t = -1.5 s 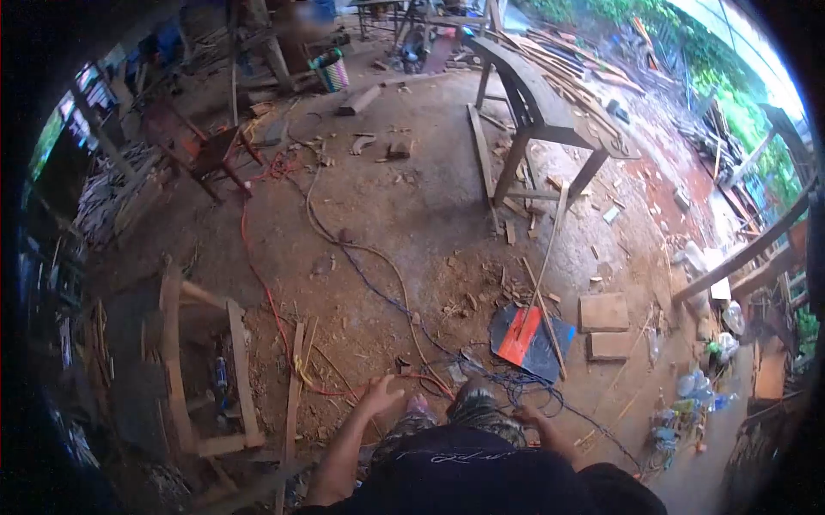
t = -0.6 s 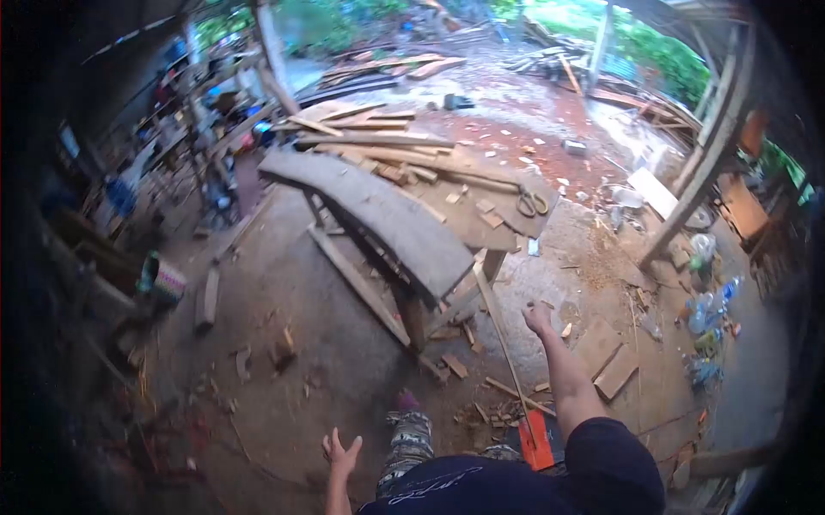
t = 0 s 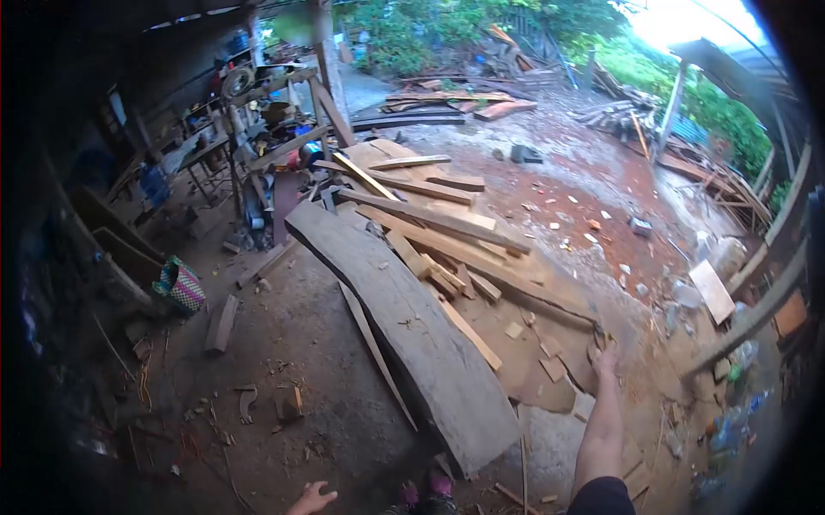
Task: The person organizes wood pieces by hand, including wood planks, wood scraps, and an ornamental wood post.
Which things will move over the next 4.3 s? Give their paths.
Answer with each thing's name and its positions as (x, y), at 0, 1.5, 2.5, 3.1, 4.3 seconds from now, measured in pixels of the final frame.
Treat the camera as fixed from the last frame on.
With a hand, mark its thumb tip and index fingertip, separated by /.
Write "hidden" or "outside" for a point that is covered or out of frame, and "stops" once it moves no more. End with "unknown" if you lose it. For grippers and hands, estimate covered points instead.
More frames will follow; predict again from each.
metal scissors: (601, 337) (347, 212) (237, 141) (244, 81) hidden
left hand: (337, 493)/(327, 483) (275, 251)/(281, 255) (228, 154)/(232, 157) (223, 159)/(226, 161) (225, 191)/(226, 198)
right hand: (596, 350)/(611, 341) (332, 228)/(333, 223) (234, 137)/(235, 140) (238, 87)/(241, 86) (230, 108)/(228, 108)

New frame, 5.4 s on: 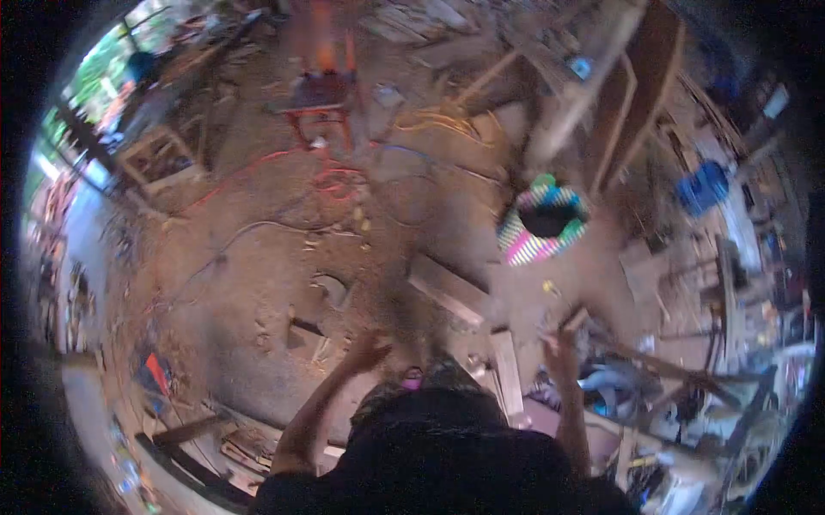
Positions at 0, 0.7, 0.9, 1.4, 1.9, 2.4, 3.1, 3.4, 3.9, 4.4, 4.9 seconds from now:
wide curved wood slab: hidden hidden hidden (188, 57) (188, 57) (188, 57) (188, 57) (188, 57) (185, 56) (172, 86) (166, 85)
left hand: (389, 346)/(385, 334) (276, 190)/(251, 197) (263, 228)/(252, 217) (199, 133)/(199, 143) (200, 108)/(199, 118) (202, 68)/(203, 73) (197, 41)/(201, 44) (191, 40)/(192, 46) (184, 46)/(186, 50) (173, 67)/(174, 72) (177, 62)/(174, 65)
right hand: (543, 344)/(547, 338) (415, 175)/(428, 148) (334, 135)/(336, 114) (257, 129)/(251, 125) (241, 80)/(247, 82) (223, 51)/(228, 53) (210, 33)/(210, 35) (205, 40)/(206, 43) (194, 36)/(195, 40) (187, 52)/(187, 56) (197, 46)/(194, 45)

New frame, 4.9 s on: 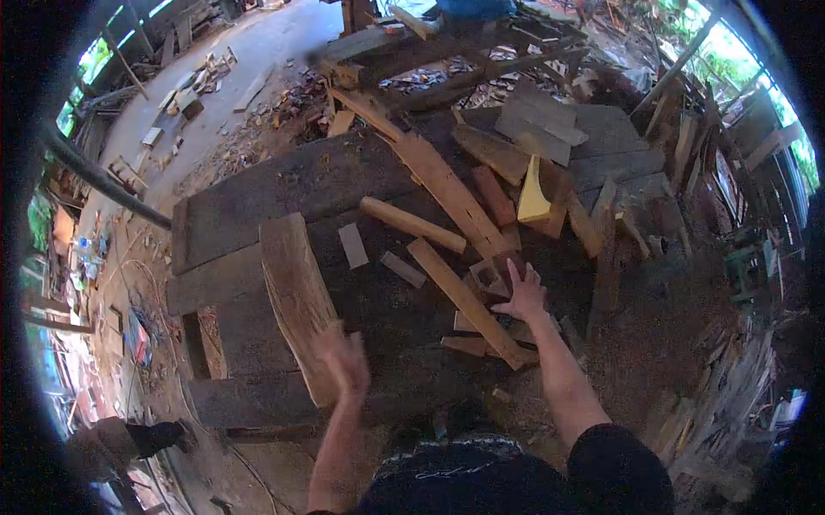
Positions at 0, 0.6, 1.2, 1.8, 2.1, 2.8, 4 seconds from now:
long curved plank with slots: (451, 196) (451, 196) (474, 211) (431, 275) (413, 273) (400, 266) (400, 266)
flat light wood slat: (467, 303) (463, 299) (415, 240) hidden hidden hidden hidden
small hollow wooden frame: (489, 277) (531, 252) (563, 270) stops
left hand: (357, 337)/(341, 325) (486, 304)/(446, 296) (434, 222)/(397, 232) (395, 294)/(367, 268) (201, 436)/(196, 438) (246, 388)/(224, 374) (343, 456)/(335, 456)
right hand: (498, 308)/(516, 264) (529, 274)/(544, 256) (514, 305)/(530, 268) (456, 330)/(465, 303) (456, 343)/(468, 318) (473, 379)/(491, 337) (494, 308)/(525, 297)

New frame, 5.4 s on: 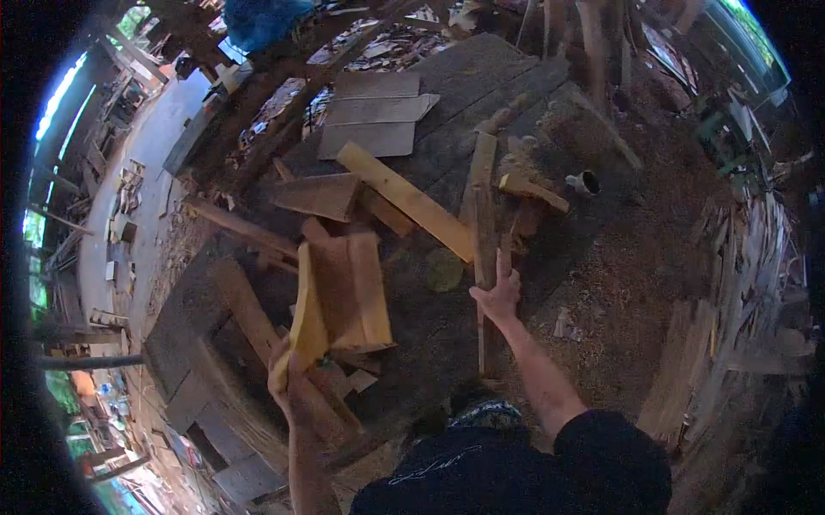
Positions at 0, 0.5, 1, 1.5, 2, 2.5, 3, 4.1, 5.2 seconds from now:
wooden shelf with curved yellow side: (338, 299) (288, 401) (306, 383) (335, 362) (336, 350) (341, 389) (351, 469) outside outside
long dark wood slat: (486, 277) (276, 317) (276, 317) (276, 317) (276, 317) (276, 317) (276, 317) hidden hidden
straight yellow plank: (407, 200) (407, 200) (407, 200) (398, 198) (395, 241) (395, 241) (395, 241) hidden hidden
black sanding pad: hidden (471, 338) (471, 338) hidden hidden hidden outside hidden hidden
left hand: (288, 361)/(286, 347) (274, 465)/(265, 449) (276, 445)/(272, 434) (300, 414)/(294, 400) (308, 407)/(302, 395) (313, 446)/(310, 438) outside outside outside
right hand: (472, 293)/(501, 253) (332, 335)/(333, 292) (479, 299)/(489, 286) (430, 254)/(446, 218) (459, 317)/(463, 274) (476, 325)/(480, 298) (417, 435)/(407, 400) (188, 390)/(183, 367) outside/(207, 514)

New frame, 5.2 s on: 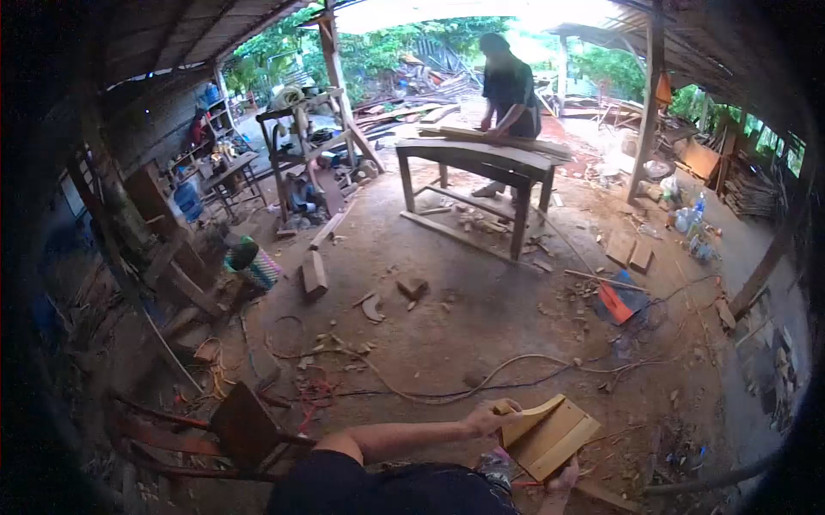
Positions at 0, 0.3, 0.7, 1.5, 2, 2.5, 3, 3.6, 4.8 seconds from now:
wooden shelf with curved yellow side: (547, 435) (627, 390) (683, 353) (746, 309) (777, 321) (797, 332) hidden hidden hidden
black sanding pad: hidden hidden hidden (741, 346) (772, 344) (794, 355) hidden hidden hidden
left hand: (517, 415)/(516, 414) (630, 358)/(622, 359) (690, 314)/(690, 311) (753, 280)/(754, 293) (787, 301)/(783, 309) (805, 318)/(803, 325) unknown
right hand: (570, 455)/(565, 449) (637, 380)/(630, 375) (692, 370)/(690, 367) (766, 311)/(759, 314) (787, 317)/(790, 314) unknown

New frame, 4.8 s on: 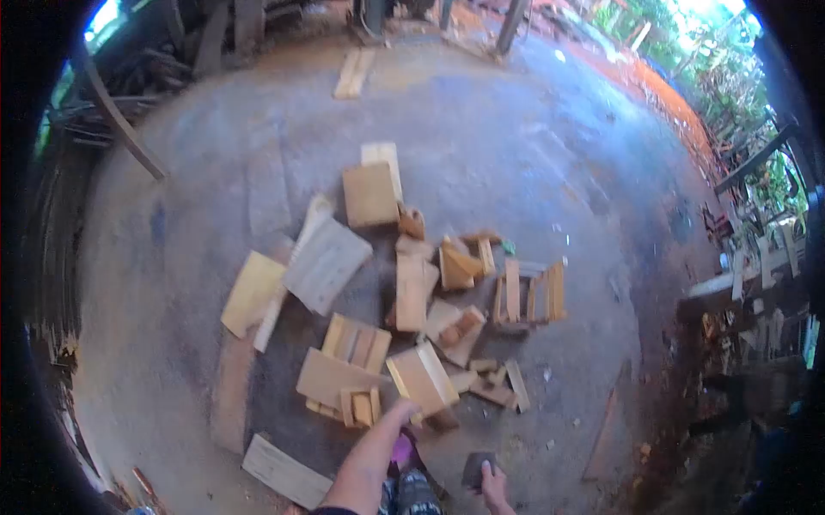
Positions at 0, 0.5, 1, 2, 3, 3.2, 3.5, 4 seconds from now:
black sanding pad: (478, 470) (458, 439) (402, 368) (402, 368) hidden hidden hidden hidden
left hand: (422, 407)/(419, 403) (403, 398)/(401, 397) (368, 427)/(369, 426) outside outside outside unknown
right hand: (487, 463)/(480, 465) (456, 439)/(455, 437) (440, 435)/(442, 427) (490, 461)/(490, 456) (277, 505)/(283, 503) (186, 490)/(188, 485) (139, 464)/(144, 459) (163, 486)/(171, 489)

